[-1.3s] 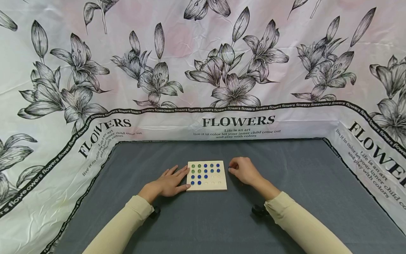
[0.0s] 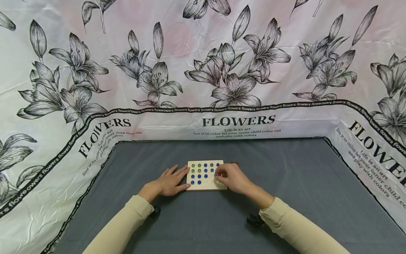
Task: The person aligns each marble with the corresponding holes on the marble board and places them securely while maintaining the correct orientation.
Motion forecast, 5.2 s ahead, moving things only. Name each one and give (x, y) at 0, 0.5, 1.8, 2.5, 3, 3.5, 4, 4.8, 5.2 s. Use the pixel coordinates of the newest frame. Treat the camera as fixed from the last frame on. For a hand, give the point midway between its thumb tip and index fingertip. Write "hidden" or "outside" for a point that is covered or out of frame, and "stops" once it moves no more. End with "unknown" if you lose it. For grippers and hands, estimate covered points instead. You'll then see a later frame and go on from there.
blue glass marble: (216, 175) (210, 178) (206, 182) stops
right hand: (218, 176) (212, 178) (209, 181) (228, 173) (238, 174) (242, 180) (242, 183) (242, 183) (240, 180)

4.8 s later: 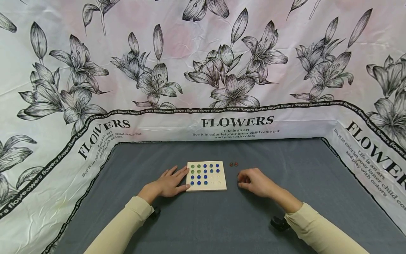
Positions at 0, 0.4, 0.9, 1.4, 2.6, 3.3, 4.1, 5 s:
amber glass marble: (239, 181) (237, 179) (231, 176) (225, 174) (214, 176) stops
right hand: (241, 183) (239, 180) (233, 177) (227, 175) (216, 178) (214, 177) (233, 173) (240, 174)

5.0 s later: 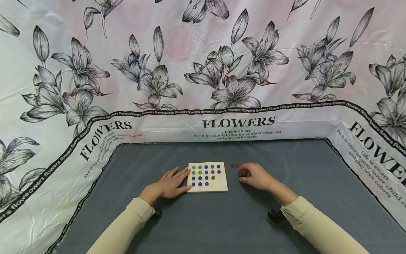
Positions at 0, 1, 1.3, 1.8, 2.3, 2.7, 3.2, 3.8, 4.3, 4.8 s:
reddish-brown glass marble: (240, 175) (228, 176) (221, 179) (215, 182) stops
right hand: (241, 175) (229, 178) (223, 180) (216, 183) (216, 183) (217, 182) (230, 176) (238, 168) (240, 163) (239, 164)

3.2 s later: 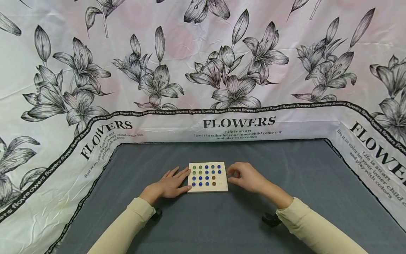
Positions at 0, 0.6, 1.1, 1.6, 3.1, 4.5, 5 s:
reddish-brown glass marble: (238, 165) (238, 165) (238, 165) (237, 164) (236, 168) (221, 175) (220, 177)
right hand: (231, 176) (239, 168) (241, 163) (239, 164) (238, 170) (222, 178) (226, 176)

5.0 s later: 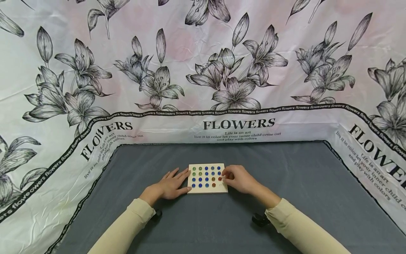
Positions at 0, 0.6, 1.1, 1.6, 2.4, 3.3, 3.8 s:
reddish-brown glass marble: (233, 167) (233, 167) (234, 166) (233, 166) (233, 167) (227, 174) (224, 179)
right hand: (226, 177) (237, 166) (236, 166) (235, 166) (234, 167) (230, 175) (226, 180)

